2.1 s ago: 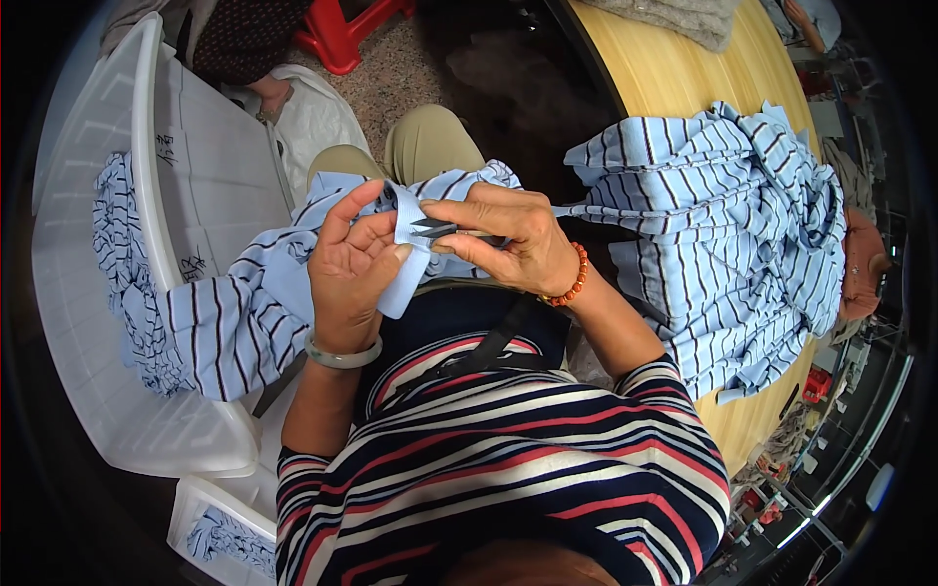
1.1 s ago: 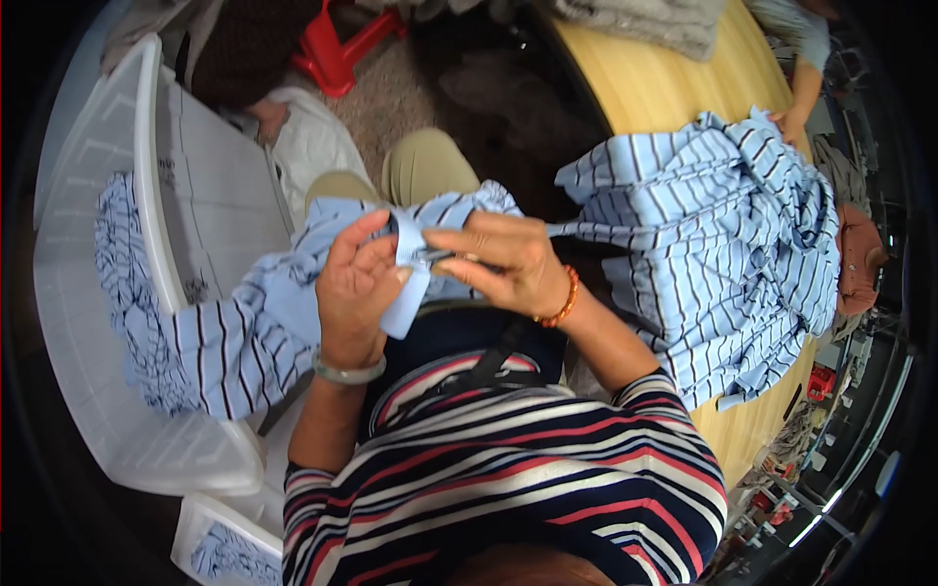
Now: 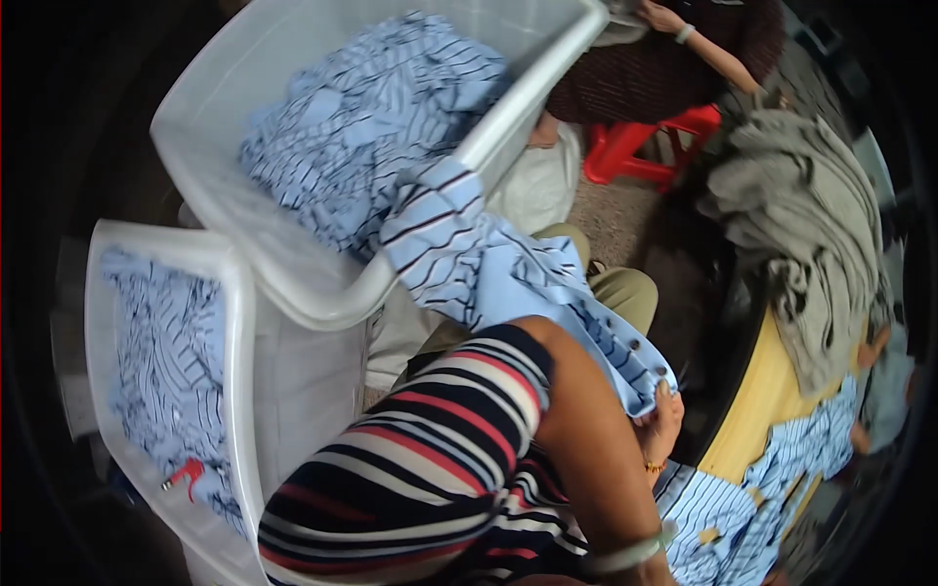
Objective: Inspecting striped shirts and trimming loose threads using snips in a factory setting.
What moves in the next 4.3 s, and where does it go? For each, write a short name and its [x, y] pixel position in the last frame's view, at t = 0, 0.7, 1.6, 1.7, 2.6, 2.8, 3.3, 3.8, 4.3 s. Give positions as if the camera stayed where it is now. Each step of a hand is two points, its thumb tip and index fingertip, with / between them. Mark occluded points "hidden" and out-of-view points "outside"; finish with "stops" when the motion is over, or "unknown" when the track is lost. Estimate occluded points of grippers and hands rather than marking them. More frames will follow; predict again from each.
black thread snips: [653, 377] [687, 387] [716, 418] [717, 421] [593, 412] [584, 410] [595, 386] [588, 401] [619, 378]
blue striped shirt: [520, 286] [516, 286] [584, 309] [585, 301] [588, 299] [573, 295] [577, 283] [571, 288] [584, 291]
left hand: outside outside [625, 354]/[644, 346] [626, 345]/[642, 342] [577, 326]/[591, 345] [593, 359]/[604, 363] [601, 346]/[615, 340] [581, 356]/[589, 351] [587, 348]/[602, 349]
right hand: [663, 382]/[657, 380] [678, 378]/[672, 383] [700, 419]/[695, 411] [701, 421]/[696, 413] [595, 408]/[606, 398] [585, 406]/[596, 389] [585, 398]/[597, 368] [574, 402]/[586, 375] [609, 384]/[626, 360]

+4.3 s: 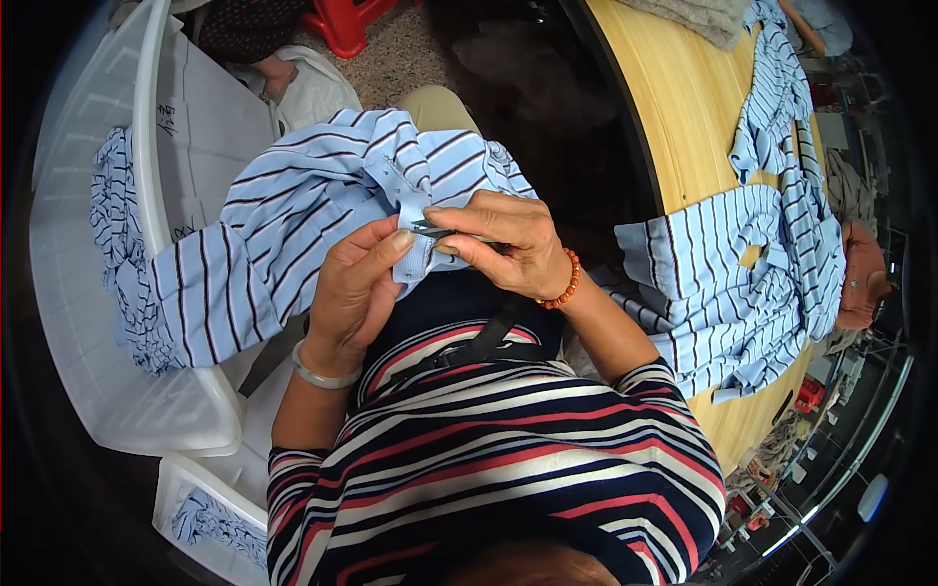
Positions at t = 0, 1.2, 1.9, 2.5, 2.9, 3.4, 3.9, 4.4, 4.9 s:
black thread snips: [451, 233] [445, 283] [445, 234] [438, 232] [439, 231] [440, 229] [444, 226] [444, 225] [454, 200]
left hand: [395, 238]/[418, 216] [403, 236]/[419, 219] [408, 253]/[410, 213] [401, 253]/[407, 215] [402, 254]/[409, 213] [404, 253]/[410, 212] [404, 251]/[410, 210] [404, 250]/[409, 210] [414, 255]/[417, 215]
right hand: [451, 246]/[435, 211] [449, 280]/[434, 262] [443, 253]/[421, 214] [442, 249]/[419, 217] [438, 247]/[415, 217] [442, 242]/[418, 217] [441, 242]/[421, 216] [438, 242]/[420, 215] [436, 234]/[425, 187]

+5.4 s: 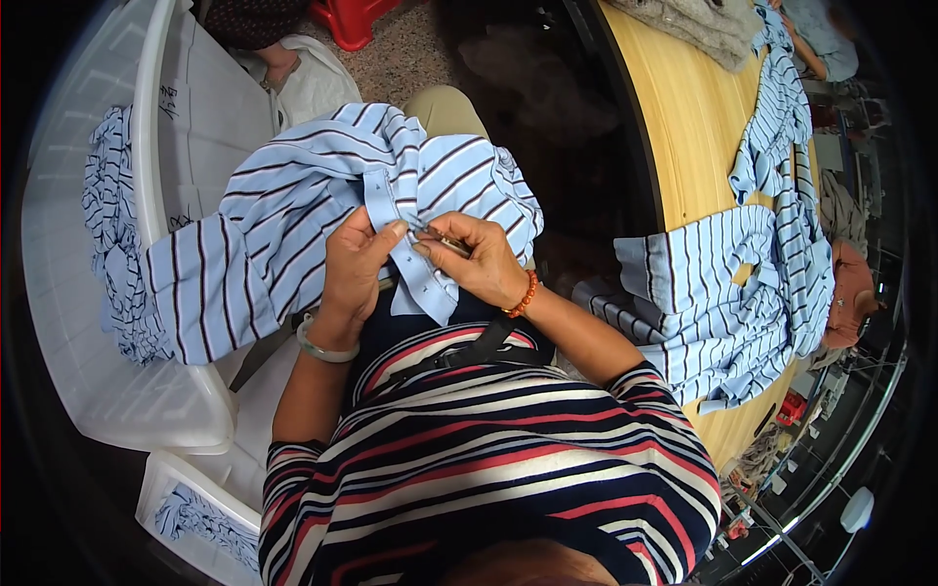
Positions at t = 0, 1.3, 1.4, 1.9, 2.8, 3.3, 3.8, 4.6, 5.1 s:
black thread snips: [444, 242] [433, 215] [433, 215] [444, 200] [442, 177] [427, 176] [432, 169] [431, 213] [442, 215]
blue striped shirt: [325, 198] [320, 194] [320, 193] [321, 193] [305, 185] stops
left hand: [401, 225]/[405, 208] [395, 236]/[390, 241] [395, 236]/[391, 241] [396, 236]/[399, 228] [384, 182]/[394, 169] [388, 188]/[398, 177] [382, 184]/[394, 168] [379, 184]/[390, 160] [387, 184]/[396, 157]
right hand: [425, 251]/[424, 246] [431, 231]/[411, 202] [431, 231]/[411, 202] [434, 221]/[417, 185] [430, 195]/[415, 162] [419, 190]/[403, 166] [424, 185]/[408, 158] [430, 231]/[414, 201] [441, 229]/[427, 200]

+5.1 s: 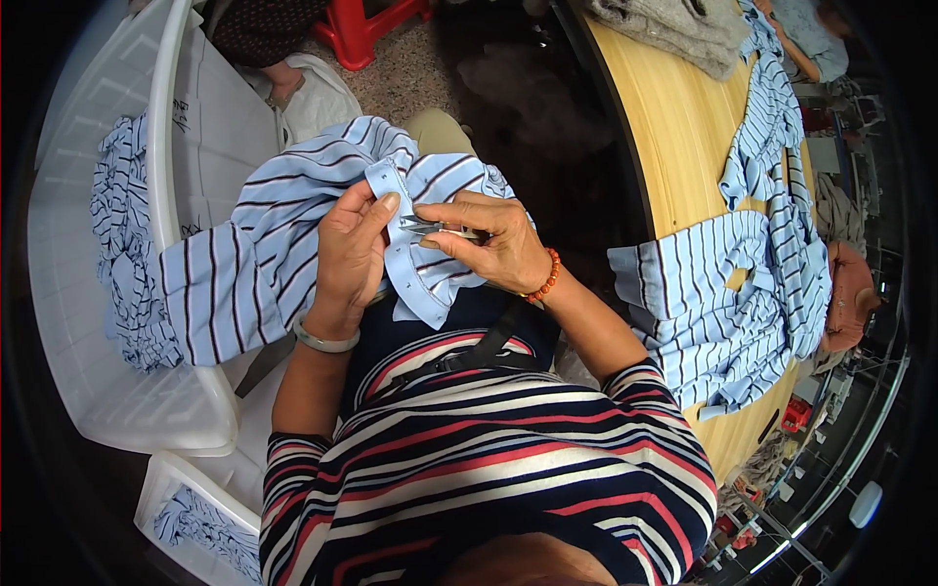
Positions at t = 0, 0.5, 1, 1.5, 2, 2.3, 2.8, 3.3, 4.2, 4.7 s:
black thread snips: [440, 227] [449, 225] [451, 227] [449, 200] [588, 130] [651, 104] [720, 81] [553, 77] [453, 90] [439, 180]
blue striped shirt: [311, 198] [311, 196] [305, 197] [394, 220] [532, 165] [741, 108] [719, 113] stops
blue striped shirt: hidden hidden hidden hidden hidden hidden hidden [206, 153] [69, 180] [261, 282]
left hand: [389, 199]/[397, 173] [393, 197]/[399, 173] [395, 192]/[398, 167] [382, 188]/[385, 161] [541, 385]/[582, 341] [695, 568]/[725, 546] [304, 521]/[300, 501] [206, 156]/[177, 149] [137, 117]/[145, 87] [619, 363]/[641, 341]
right hand: [439, 240]/[426, 213] [446, 236]/[434, 206] [451, 246]/[439, 221] [429, 249]/[440, 155] [595, 148]/[606, 124] [895, 181]/[899, 191] [695, 76]/[692, 59] [527, 79]/[524, 68] [457, 95]/[424, 89] [432, 239]/[415, 222]

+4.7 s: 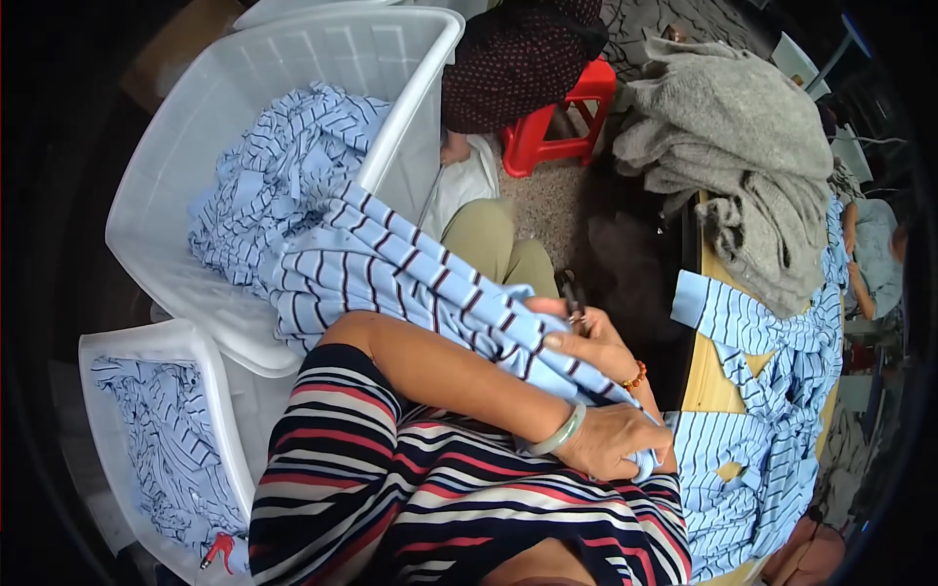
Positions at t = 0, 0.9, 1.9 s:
black thread snips: [572, 300] [604, 295] [566, 249]
blue striped shirt: [418, 286] [446, 296] [449, 296]
left hand: [630, 469]/[651, 458] [402, 269]/[394, 227] [472, 324]/[450, 287]
right hand: [547, 335]/[539, 319] [589, 284]/[593, 271] [551, 250]/[552, 250]

